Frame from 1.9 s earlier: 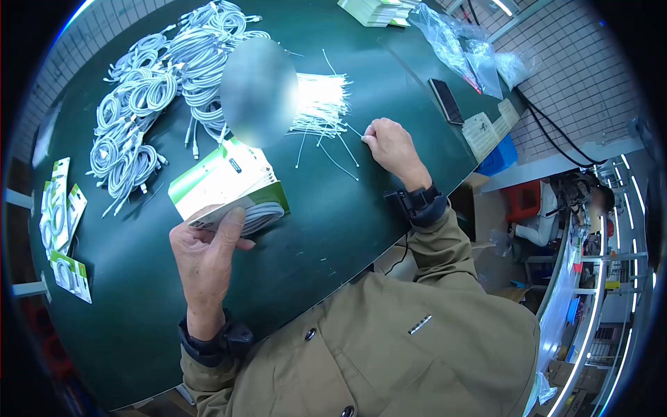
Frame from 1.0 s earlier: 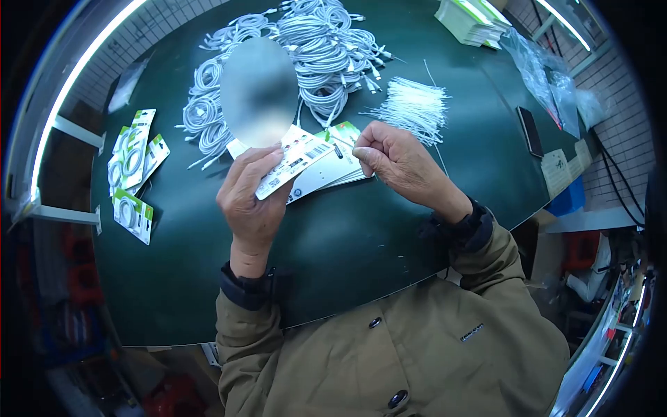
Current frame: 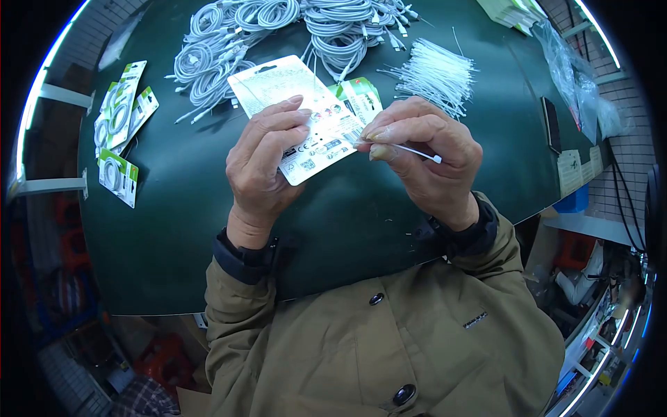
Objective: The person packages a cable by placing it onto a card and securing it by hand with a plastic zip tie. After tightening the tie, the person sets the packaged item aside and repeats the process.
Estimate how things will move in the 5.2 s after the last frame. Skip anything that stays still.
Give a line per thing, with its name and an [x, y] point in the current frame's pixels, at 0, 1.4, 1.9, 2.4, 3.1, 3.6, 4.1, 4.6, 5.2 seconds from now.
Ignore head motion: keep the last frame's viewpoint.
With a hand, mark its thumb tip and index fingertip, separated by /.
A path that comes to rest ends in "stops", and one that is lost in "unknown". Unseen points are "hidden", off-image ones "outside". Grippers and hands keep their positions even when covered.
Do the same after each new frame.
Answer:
green and white packaging card: [297, 118] [313, 123] [332, 139] [334, 143] [335, 149] [331, 136] [332, 137] [332, 139] [356, 160]
coiled white cable: hidden hidden hidden [341, 153] [341, 150] [337, 137] [339, 137] [339, 138] [360, 160]
white zip tie: [401, 148] [390, 151] [385, 149] [368, 148] [348, 146] [348, 146] [345, 152] [342, 153] [371, 106]
left hand: [327, 143]/[305, 133] [338, 150]/[325, 144] [358, 172]/[348, 163] [302, 121]/[303, 108] [308, 111]/[314, 99] [314, 122]/[314, 98] [315, 123]/[313, 101] [318, 124]/[315, 101] [348, 140]/[346, 111]
right hand: [366, 155]/[372, 138] [366, 153]/[369, 145] [375, 166]/[378, 156] [445, 65]/[430, 46] [350, 141]/[349, 138] [349, 155]/[359, 150] [345, 172]/[359, 166] [343, 174]/[354, 170] [362, 124]/[371, 113]

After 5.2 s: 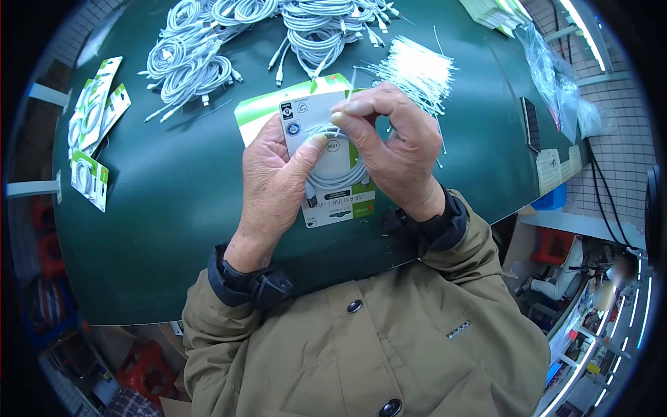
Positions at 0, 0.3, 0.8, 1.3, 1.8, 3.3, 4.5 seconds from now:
green and white packaging card: [329, 158] [324, 157] [321, 151] [322, 151] [324, 153] [343, 162] [345, 179]
coiled white cable: [333, 157] [330, 155] [325, 149] [325, 150] [328, 153] [348, 170] [347, 188]
white zip tie: [347, 100] [338, 103] [327, 119] [327, 130] [336, 135] [350, 157] [343, 167]
left hand: [321, 136]/[319, 106] [317, 136]/[315, 105] [311, 131]/[308, 103] [313, 133]/[307, 104] [320, 137]/[314, 106] [335, 153]/[326, 116] [359, 177]/[335, 143]
right hand: [336, 119]/[346, 107] [339, 112]/[334, 98] [342, 146]/[326, 139] [335, 136]/[334, 129] [336, 125]/[338, 118] [351, 118]/[334, 121] [331, 121]/[335, 122]

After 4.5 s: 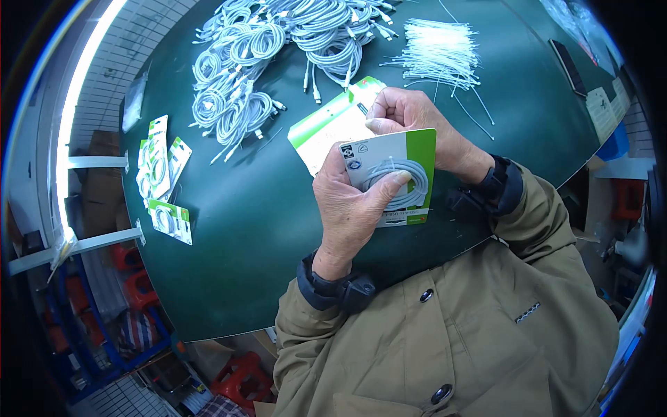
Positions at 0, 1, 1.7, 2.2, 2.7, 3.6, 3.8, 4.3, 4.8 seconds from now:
green and white packaging card: [392, 177] [361, 152] [358, 136] [363, 139] [359, 141] [345, 137] [350, 135] [362, 143] [363, 160]
coiled white cable: [396, 185] [362, 146] [358, 131] [361, 136] [359, 137] [350, 135] [356, 135] [366, 139] [366, 154]
white zip tie: [393, 165] [333, 128] [345, 105] [343, 113] [344, 117] [338, 111] [346, 112] [349, 118] [346, 134]
left hand: [403, 172]/[375, 146] [326, 138]/[281, 118] [379, 164]/[373, 154] [354, 141]/[295, 111] [338, 141]/[328, 128] [337, 142]/[302, 122] [342, 141]/[301, 117] [333, 136]/[338, 125] [338, 165]/[342, 145]
right hand: [369, 126]/[374, 126] [356, 140]/[350, 121] [371, 117]/[367, 102] [362, 132]/[366, 77] [376, 130]/[366, 103] [366, 127]/[378, 74] [365, 127]/[367, 91] [365, 124]/[355, 117] [372, 126]/[351, 133]

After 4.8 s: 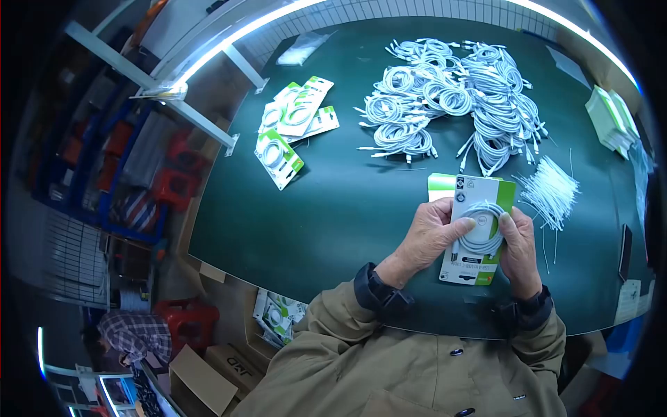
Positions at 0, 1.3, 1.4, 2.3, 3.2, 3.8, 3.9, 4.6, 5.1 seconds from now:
green and white packaging card: [477, 229] [296, 146] stops
coiled white cable: [483, 227] [290, 143] stops
coiled white cable: [402, 139] [402, 139] [407, 139] [474, 205] [485, 199] [458, 225] [459, 227] [451, 247] [450, 242]
left hand: [472, 221]/[477, 211] [395, 152]/[395, 129] [398, 150]/[400, 130] [485, 231]/[493, 215] [460, 191]/[476, 189] [455, 196]/[468, 196] [455, 201]/[469, 200] [452, 237]/[464, 225] [453, 233]/[460, 220]
right hand: [503, 213]/[486, 208] [468, 235]/[465, 235] [467, 236]/[464, 237] [497, 215]/[477, 218] [515, 209]/[495, 196] [489, 217]/[473, 206] [487, 218]/[472, 206] [469, 247]/[466, 260] [471, 229]/[460, 247]

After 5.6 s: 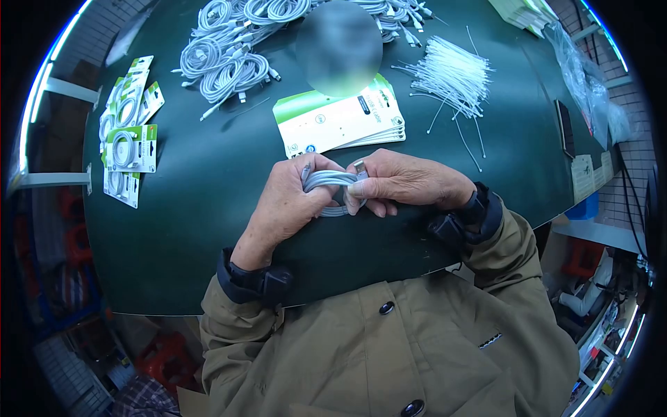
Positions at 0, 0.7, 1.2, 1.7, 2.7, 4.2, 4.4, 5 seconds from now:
coiled white cable: [332, 192] [334, 178] [352, 128] [352, 129] [378, 153] [373, 156] stops
left hand: [336, 181]/[340, 175] [330, 165]/[310, 118] [388, 160]/[374, 94] [363, 160]/[367, 154] [368, 171]/[372, 165] [358, 174]/[369, 174] [363, 174]/[371, 175] [356, 185]/[370, 183]
right hand: [351, 184]/[359, 210] [357, 170]/[358, 191] [384, 105]/[372, 135] [384, 131]/[355, 92] [380, 190]/[362, 148] [388, 173]/[381, 156] [388, 178]/[385, 158] [389, 180]/[386, 163]

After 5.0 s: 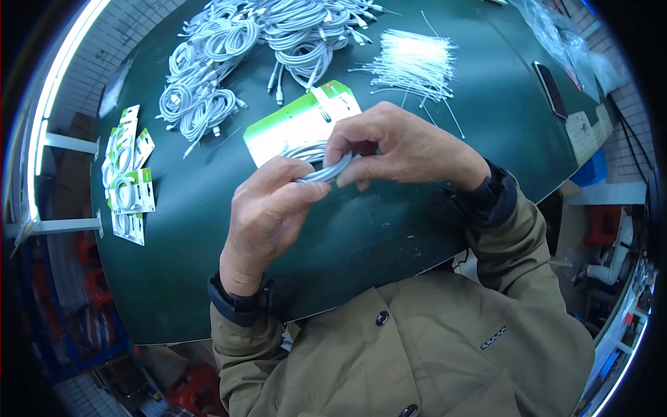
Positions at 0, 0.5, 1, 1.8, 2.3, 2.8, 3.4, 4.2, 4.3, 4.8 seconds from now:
coiled white cable: [318, 162] [298, 154] [318, 150] [312, 154] [314, 160] [322, 109] [332, 87] [300, 132] [296, 144] [297, 141]
green and white packaging card: [301, 125] [301, 125] [301, 125] [301, 125] [301, 125] [301, 125] [316, 135] [324, 196] [316, 195] [293, 212]
left hand: [314, 192]/[321, 186] [309, 189]/[311, 184] [320, 166]/[303, 158] [325, 182]/[318, 164] [335, 187]/[330, 170] [302, 145]/[289, 121] [311, 167]/[289, 115] [306, 207]/[312, 197] [304, 204]/[307, 193] [301, 240]/[316, 221]
right hand: [342, 180]/[336, 164] [332, 181]/[318, 160] [336, 179]/[334, 156] [338, 178]/[325, 150] [342, 184]/[331, 162] [339, 146]/[348, 129] [348, 124]/[353, 110] [328, 166]/[331, 152] [319, 178]/[319, 167] [316, 173]/[320, 161]

